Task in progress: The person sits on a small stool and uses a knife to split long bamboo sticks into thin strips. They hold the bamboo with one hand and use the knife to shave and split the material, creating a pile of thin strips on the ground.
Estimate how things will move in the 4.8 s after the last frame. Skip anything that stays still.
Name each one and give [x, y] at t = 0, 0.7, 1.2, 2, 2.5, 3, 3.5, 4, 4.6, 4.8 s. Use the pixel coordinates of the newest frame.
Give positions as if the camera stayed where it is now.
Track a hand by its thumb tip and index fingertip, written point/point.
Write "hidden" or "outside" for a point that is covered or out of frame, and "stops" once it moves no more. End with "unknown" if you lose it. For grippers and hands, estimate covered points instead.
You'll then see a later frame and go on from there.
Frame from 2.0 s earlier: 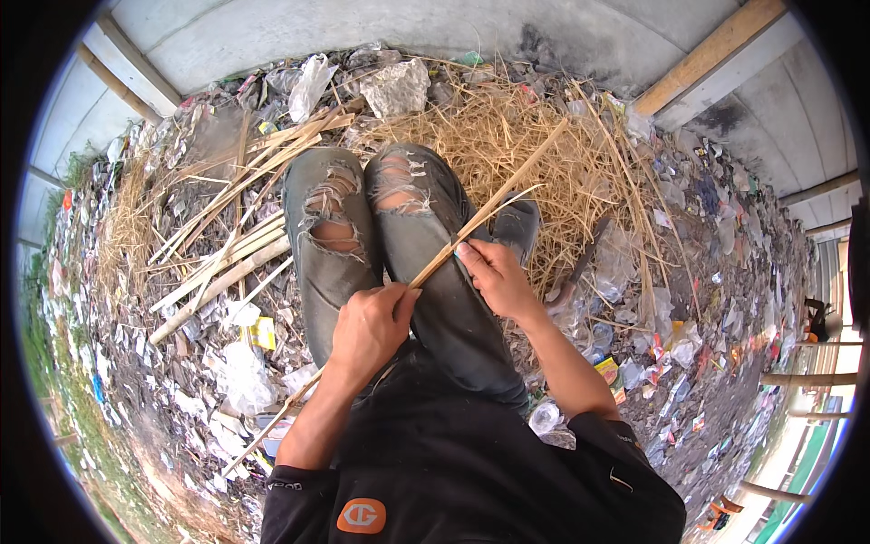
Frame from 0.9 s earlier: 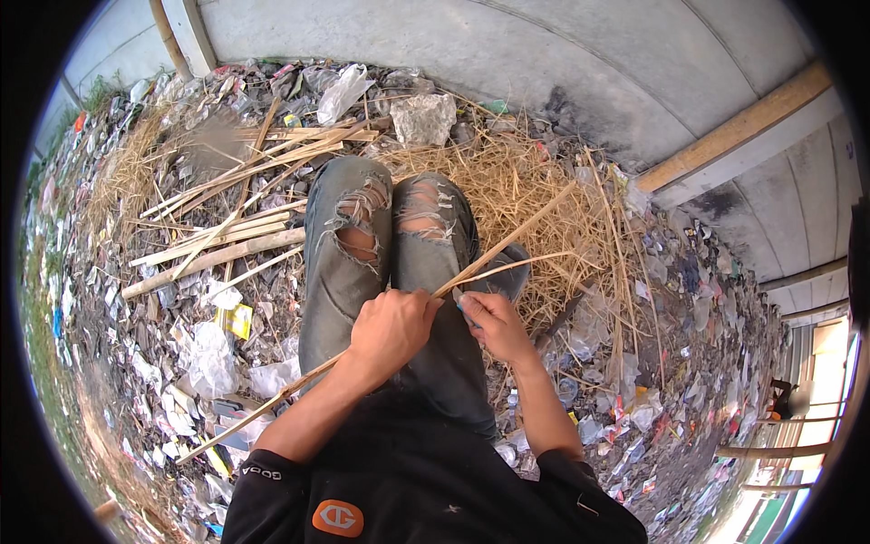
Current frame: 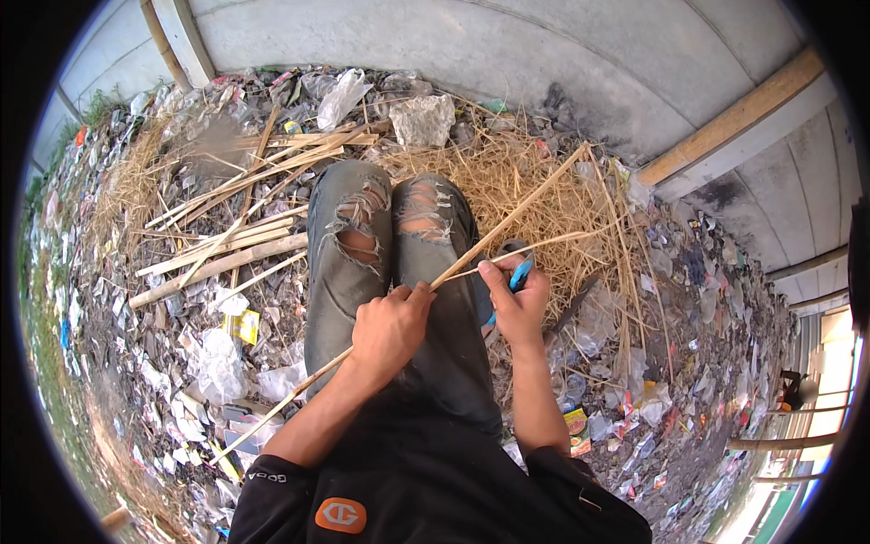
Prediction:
long bamboo stick: [439, 282] [447, 282] [456, 279] [435, 291] [396, 315] [336, 369] [383, 326] [391, 322] stops
blue utility knife: [518, 277] [490, 271] [521, 258] [461, 295] [448, 296] [608, 250] [623, 266] [564, 268] [554, 240] [553, 239]
left hand: [432, 299]/[422, 294] [435, 301]/[433, 292] [411, 323]/[410, 298] [426, 305]/[419, 300] [376, 343]/[372, 327] [277, 407]/[277, 395] [359, 348]/[357, 333] [377, 339]/[375, 323] stops
right hand: [484, 266]/[486, 274] [455, 263]/[459, 271] [487, 244]/[490, 259] [452, 296]/[469, 308] [439, 298]/[457, 306] [606, 238]/[601, 253] [630, 256]/[614, 264] [569, 259]/[561, 272] [554, 233]/[548, 253] [550, 234]/[542, 255]

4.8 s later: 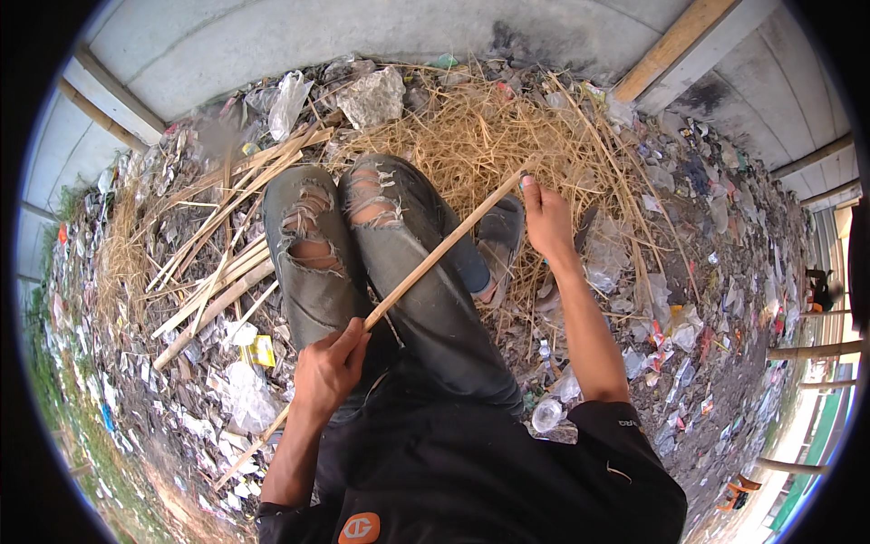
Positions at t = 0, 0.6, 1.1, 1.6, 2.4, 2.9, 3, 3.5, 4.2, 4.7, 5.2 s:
long bamboo stick: [375, 316] [381, 308] [381, 307] [383, 306] [380, 307] [382, 308] [383, 307] [384, 307] [382, 310] [382, 303] [384, 299]
blue utility knife: [527, 184] [538, 164] [527, 171] [530, 170] [538, 172] [507, 199] [524, 191] [527, 166] [522, 171] [549, 173] [539, 162]
right hand: [521, 179]/[521, 203] [540, 155]/[542, 181] [528, 164]/[528, 187] [530, 161]/[531, 190] [508, 174]/[521, 166] [497, 199]/[498, 203] [521, 179]/[516, 196] [526, 155]/[529, 180] [522, 159]/[529, 194] [523, 169]/[529, 172] [514, 152]/[513, 165]

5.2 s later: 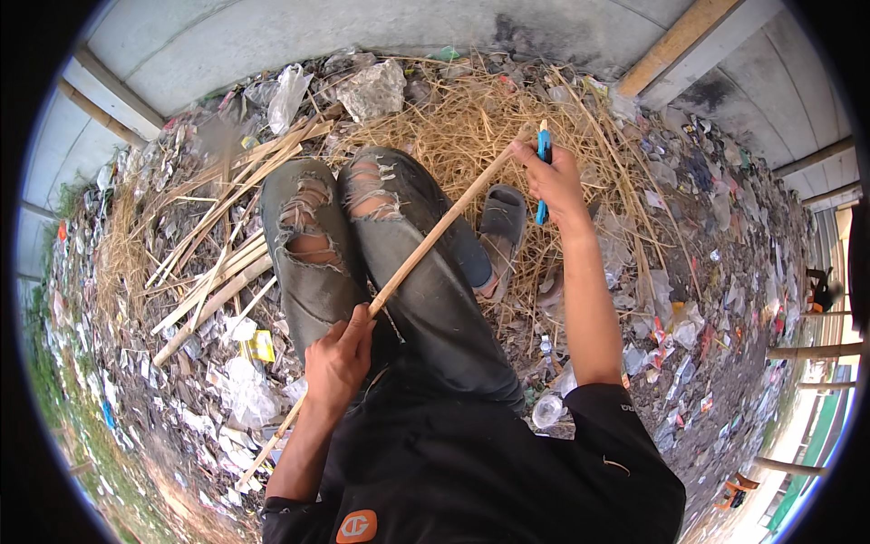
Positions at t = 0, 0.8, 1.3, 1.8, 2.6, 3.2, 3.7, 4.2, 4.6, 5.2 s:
blue utility knife: [544, 156] [477, 271] [635, 352] [648, 210] [533, 177] [533, 180] [530, 182] [525, 180] [522, 150] [522, 170]
hair-thin bamboo shaving: hidden [460, 265] [559, 484] hidden hidden hidden hidden hidden hidden hidden
right hand: [518, 145]/[518, 158] [444, 267]/[465, 273] [647, 413]/[633, 404] [648, 187]/[648, 190] [528, 186]/[534, 153] [531, 171]/[518, 171] [531, 167]/[514, 173] [529, 165]/[513, 184] [520, 144]/[529, 177] [522, 157]/[528, 194]

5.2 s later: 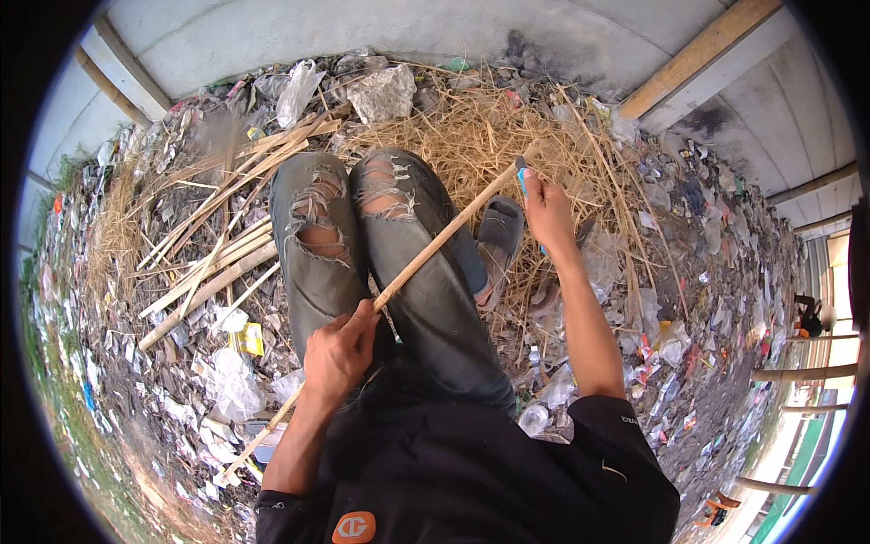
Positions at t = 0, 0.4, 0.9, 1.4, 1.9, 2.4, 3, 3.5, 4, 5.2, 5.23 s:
long bamboo stick: [383, 298] [388, 292] [402, 280] [400, 283] [348, 359] [397, 298] [394, 298] [374, 313] [369, 305] stops
blue utility knife: [525, 182] [494, 198] [457, 262] [431, 281] [548, 195] [495, 235] [501, 214] [536, 177] [557, 187] [597, 170] [597, 171]
thin bamboo strip: hidden hidden hidden hidden hidden hidden [451, 245] [471, 233] hidden [586, 126] [586, 126]
left hand: [375, 320]/[370, 303] [379, 314]/[374, 297] [397, 299]/[390, 286] [396, 302]/[388, 291] [309, 406]/[305, 391] [389, 319]/[382, 309] [387, 314]/[381, 312] [365, 333]/[362, 326] [354, 316]/[358, 326] [351, 330]/[346, 326] [352, 330]/[347, 325]
right hand: [525, 170]/[528, 206] [496, 187]/[501, 224] [455, 266]/[471, 285] [423, 285]/[453, 298] [544, 194]/[548, 217] [487, 239]/[502, 254] [492, 217]/[511, 234] [529, 175]/[540, 189] [545, 188]/[567, 197] [579, 159]/[575, 168] [581, 162]/[579, 169]

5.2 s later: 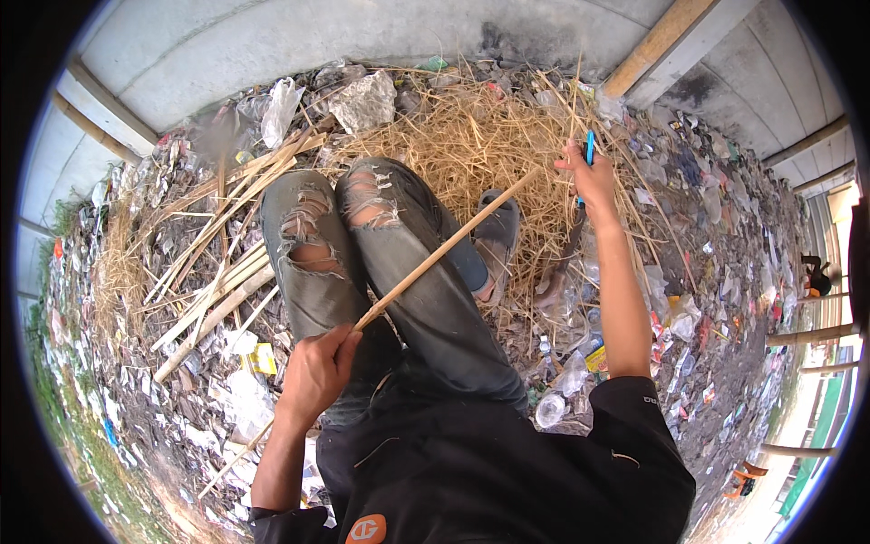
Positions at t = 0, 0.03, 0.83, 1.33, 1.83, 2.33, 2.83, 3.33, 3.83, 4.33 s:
long bamboo stick: [367, 320] [369, 319] [371, 315] [369, 318] [368, 319] [386, 308] [410, 283] [410, 285] [396, 310] [410, 288]
blue utility knife: [589, 152] [589, 153] [571, 169] [546, 186] [544, 192] [499, 215] [443, 273] [440, 283] [471, 247] [441, 277]
left hand: [355, 339]/[351, 334] [356, 338]/[352, 334] [358, 337]/[354, 336] [358, 336]/[355, 334] [359, 336]/[357, 333] [380, 321]/[376, 321] [404, 298]/[390, 310] [407, 298]/[392, 311] [392, 327]/[375, 335] [407, 301]/[392, 312]
right hand: [569, 144]/[566, 152] [572, 146]/[570, 153] [573, 154]/[566, 183] [551, 181]/[530, 172] [547, 191]/[532, 181] [501, 224]/[497, 226] [444, 272]/[472, 286] [434, 291]/[465, 303] [461, 252]/[482, 268] [434, 284]/[464, 291]

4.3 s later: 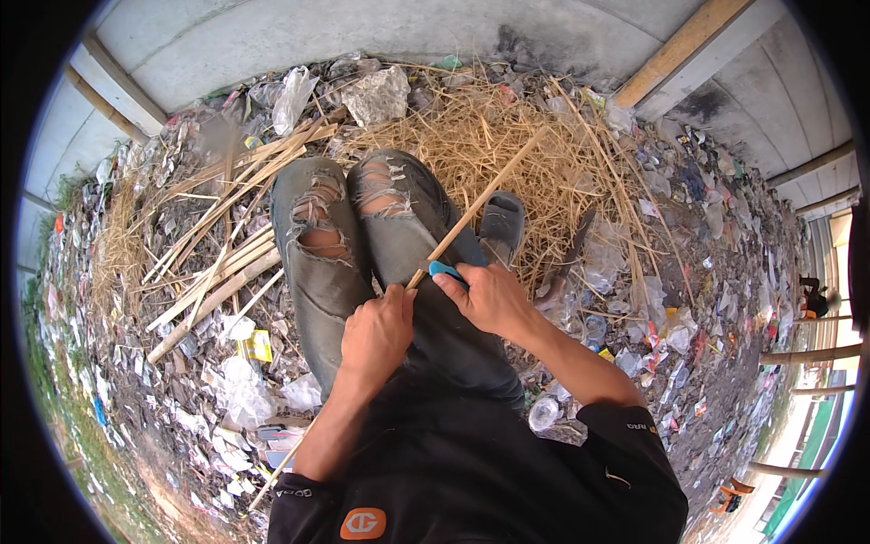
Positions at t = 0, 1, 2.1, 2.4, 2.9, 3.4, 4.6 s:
long bamboo stick: [415, 282] [363, 324] [346, 314] [349, 318] [353, 314] [348, 318] [340, 319]
blue utility knife: [446, 272] [528, 177] [537, 176] [574, 160] [551, 182] [532, 189] [506, 221]
thin bamboo strip: hidden [472, 211] [511, 79] [578, 118] hidden hidden hidden
left hand: [411, 294]/[395, 305] [348, 347]/[339, 358] [332, 333]/[319, 344] [330, 339]/[316, 344] [339, 332]/[325, 338] [336, 339]/[321, 345] [315, 344]/[304, 352]
right hand: [439, 278]/[467, 288] [519, 179]/[542, 195] [524, 177]/[527, 167] [547, 158]/[549, 163] [543, 180]/[549, 202] [522, 190]/[533, 207] [507, 215]/[520, 233]

